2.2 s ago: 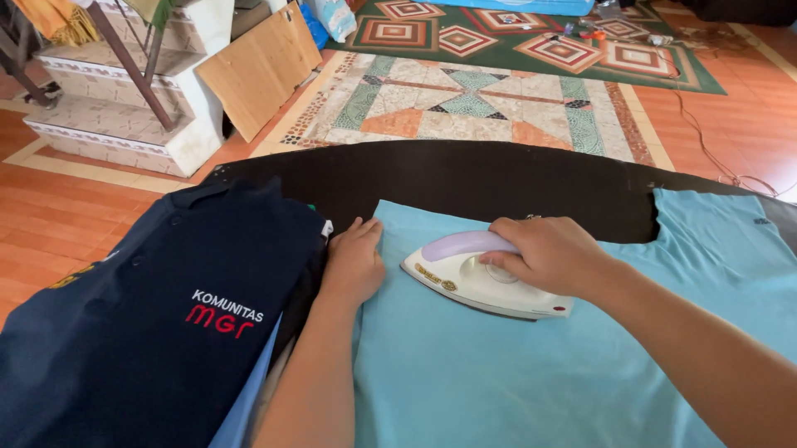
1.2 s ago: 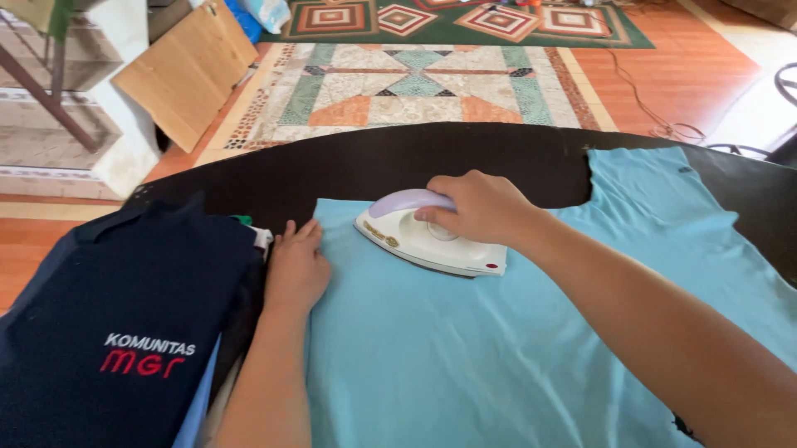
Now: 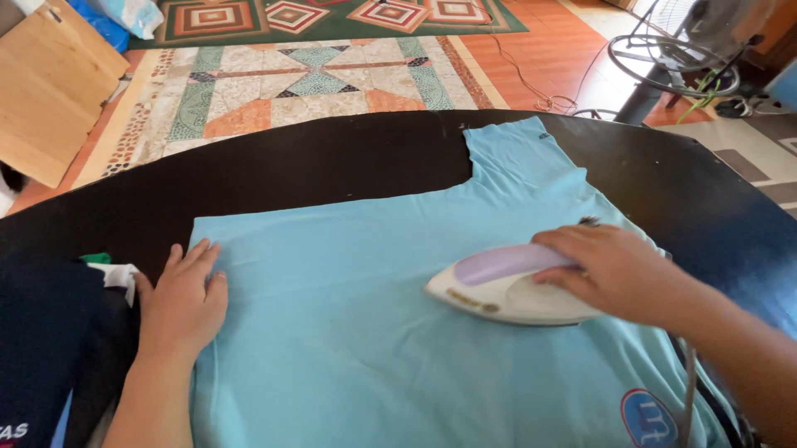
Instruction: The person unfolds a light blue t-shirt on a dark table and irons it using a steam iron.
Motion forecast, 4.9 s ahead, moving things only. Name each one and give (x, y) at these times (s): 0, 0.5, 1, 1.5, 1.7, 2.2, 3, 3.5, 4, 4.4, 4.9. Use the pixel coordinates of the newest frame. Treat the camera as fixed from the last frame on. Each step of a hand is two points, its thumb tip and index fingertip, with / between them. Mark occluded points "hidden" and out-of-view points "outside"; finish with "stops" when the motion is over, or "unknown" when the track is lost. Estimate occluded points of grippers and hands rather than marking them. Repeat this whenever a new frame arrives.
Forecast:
white and lilac iron: (518, 287) (508, 302) (588, 229) (602, 253) (591, 242) (515, 274) (464, 326) (426, 288) (372, 287) (329, 310) (336, 297)
left hand: (215, 273)/(215, 247) (252, 271)/(213, 246) (245, 274)/(212, 248) (225, 280)/(207, 257) (217, 283)/(210, 262) (209, 284)/(215, 259) (218, 284)/(215, 258) (245, 410)/(219, 292) (218, 436)/(207, 295) (215, 439)/(201, 297) (207, 438)/(194, 295)
right hand: (541, 279)/(536, 245) (521, 298)/(521, 266) (599, 207)/(614, 196) (611, 233)/(618, 217) (602, 226)/(612, 207) (516, 260)/(541, 246) (480, 317)/(495, 286) (435, 271)/(465, 256) (373, 273)/(413, 261) (331, 301)/(369, 273) (324, 280)/(367, 260)

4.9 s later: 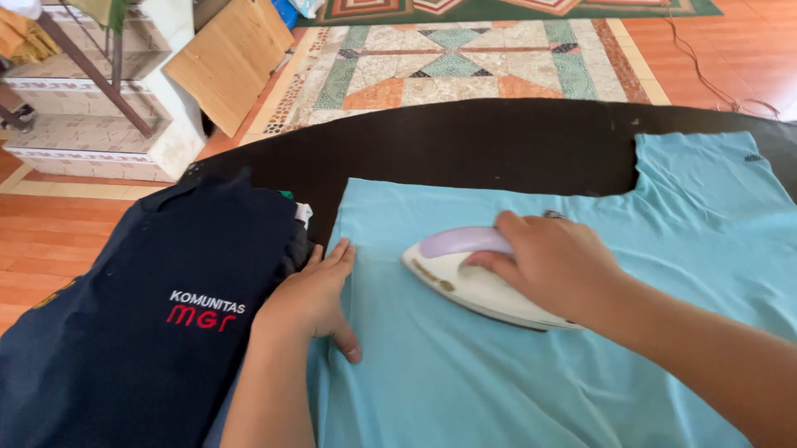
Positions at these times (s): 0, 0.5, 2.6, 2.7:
white and lilac iron: (486, 277) (521, 316) outside outside
left hand: (348, 367)/(350, 246) (339, 366)/(338, 248) (382, 291)/(343, 236) (410, 258)/(364, 209)
right hand: (470, 259)/(514, 249) (507, 317)/(544, 296) outside (792, 361)/outside

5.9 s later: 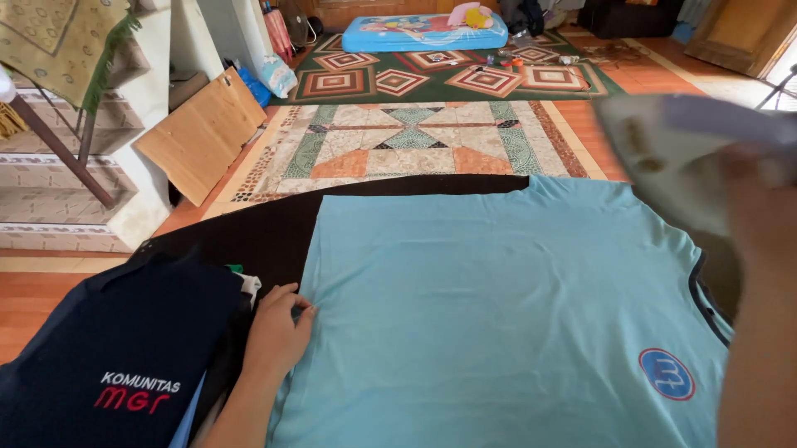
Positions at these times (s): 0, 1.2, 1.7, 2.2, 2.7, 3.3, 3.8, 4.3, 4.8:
white and lilac iron: (691, 156) (549, 272) (606, 255) (575, 266) (535, 293) (475, 275) (454, 288) (434, 304) (427, 291)
left hand: (312, 307)/(311, 315) (342, 330)/(312, 290) (343, 330)/(310, 289) (345, 329)/(317, 288) (344, 331)/(313, 291) (349, 330)/(321, 288) (349, 331)/(321, 288) (347, 329)/(322, 286) (343, 336)/(322, 292)
right hand: (730, 147)/(773, 161) (543, 262)/(554, 246) (600, 229)/(620, 228) (570, 244)/(581, 241) (564, 278)/(538, 249) (510, 266)/(507, 252) (490, 300)/(480, 253) (480, 306)/(460, 276) (456, 305)/(441, 274)

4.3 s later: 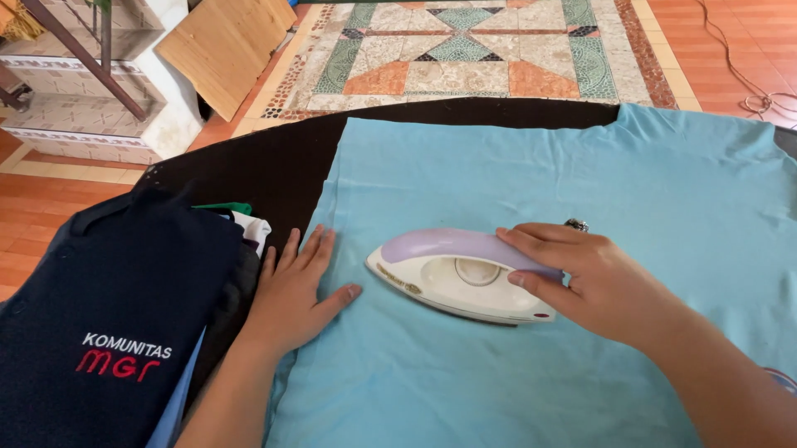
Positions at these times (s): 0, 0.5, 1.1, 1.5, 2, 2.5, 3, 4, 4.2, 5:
white and lilac iron: (461, 276) (442, 269) (588, 214) (663, 191) (551, 218) (661, 177) (557, 202) (493, 239) (494, 251) (558, 218)
left hand: (356, 284)/(330, 230) (352, 289)/(331, 235) (348, 282)/(315, 233) (351, 281)/(318, 231) (349, 285)/(319, 233) (351, 285)/(322, 231) (352, 285)/(323, 232) (349, 286)/(320, 231) (326, 287)/(321, 234) (382, 367)/(352, 250)
right hand: (520, 278)/(498, 236) (490, 276)/(474, 233) (639, 219)/(623, 190) (707, 195)/(714, 202) (606, 216)/(594, 177) (700, 180)/(714, 186) (599, 202)/(600, 165) (534, 244)/(525, 203) (543, 248)/(523, 210) (608, 221)/(604, 189)

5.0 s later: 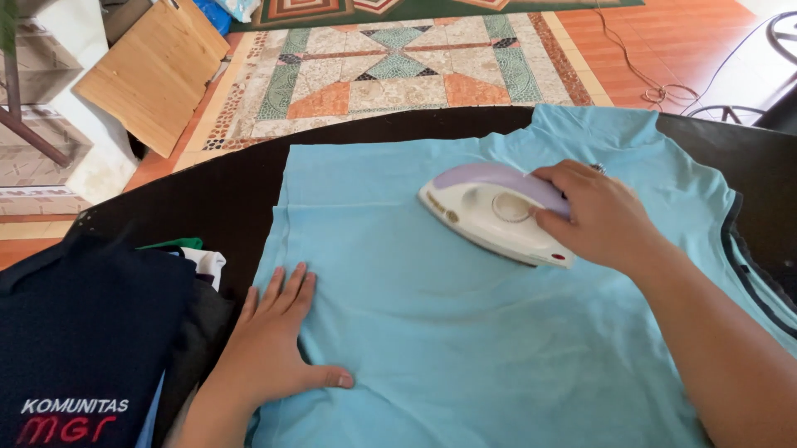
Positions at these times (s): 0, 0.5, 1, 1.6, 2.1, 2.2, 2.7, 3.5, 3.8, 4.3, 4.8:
white and lilac iron: (498, 214) (548, 282) (644, 252) (667, 272) (568, 289) (546, 317) (487, 329) (392, 338) (378, 298) (387, 381) (412, 310)
left hand: (356, 380)/(312, 271) (335, 424)/(304, 272) (317, 430)/(295, 275) (313, 434)/(291, 279) (316, 437)/(287, 280) (314, 438)/(287, 280) (295, 312)/(287, 275) (281, 300)/(282, 267) (286, 297)/(289, 269) (275, 299)/(289, 267) (284, 418)/(240, 405)
right hand: (540, 211)/(533, 183) (615, 255)/(579, 241) (724, 242)/(695, 202) (731, 249)/(720, 239) (611, 270)/(581, 255) (585, 299)/(562, 279) (513, 314)/(508, 297) (412, 319)/(400, 298) (385, 280)/(387, 265) (425, 365)/(426, 352) (418, 288)/(434, 284)

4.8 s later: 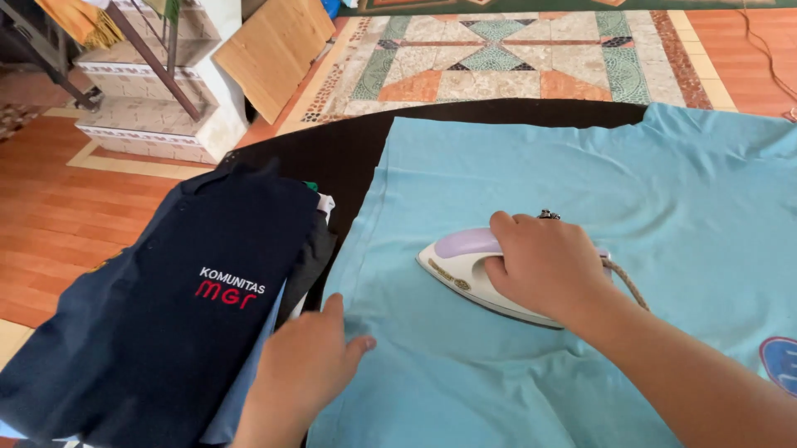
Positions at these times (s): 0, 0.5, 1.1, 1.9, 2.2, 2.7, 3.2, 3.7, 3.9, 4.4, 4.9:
white and lilac iron: (493, 274) (483, 290) (484, 284) (451, 283) (464, 312) (517, 359) (453, 388) (491, 409) (571, 348) (796, 423) outside
left hand: (368, 340)/(334, 322) (345, 383)/(317, 331) (323, 396)/(320, 374) (393, 429)/(334, 346) (396, 435)/(334, 347) (397, 436)/(333, 348) outside/(326, 352) (312, 372)/(321, 346) (305, 377)/(312, 356) (398, 416)/(358, 340) (355, 383)/(314, 325)
right hand: (502, 255)/(518, 254) (496, 277)/(505, 266) (486, 266)/(499, 263) (449, 267)/(460, 261) (473, 297)/(475, 288) (548, 350)/(542, 334) (475, 378)/(468, 362) (526, 410)/(495, 388) (609, 337)/(589, 317) outside outside/(747, 425)

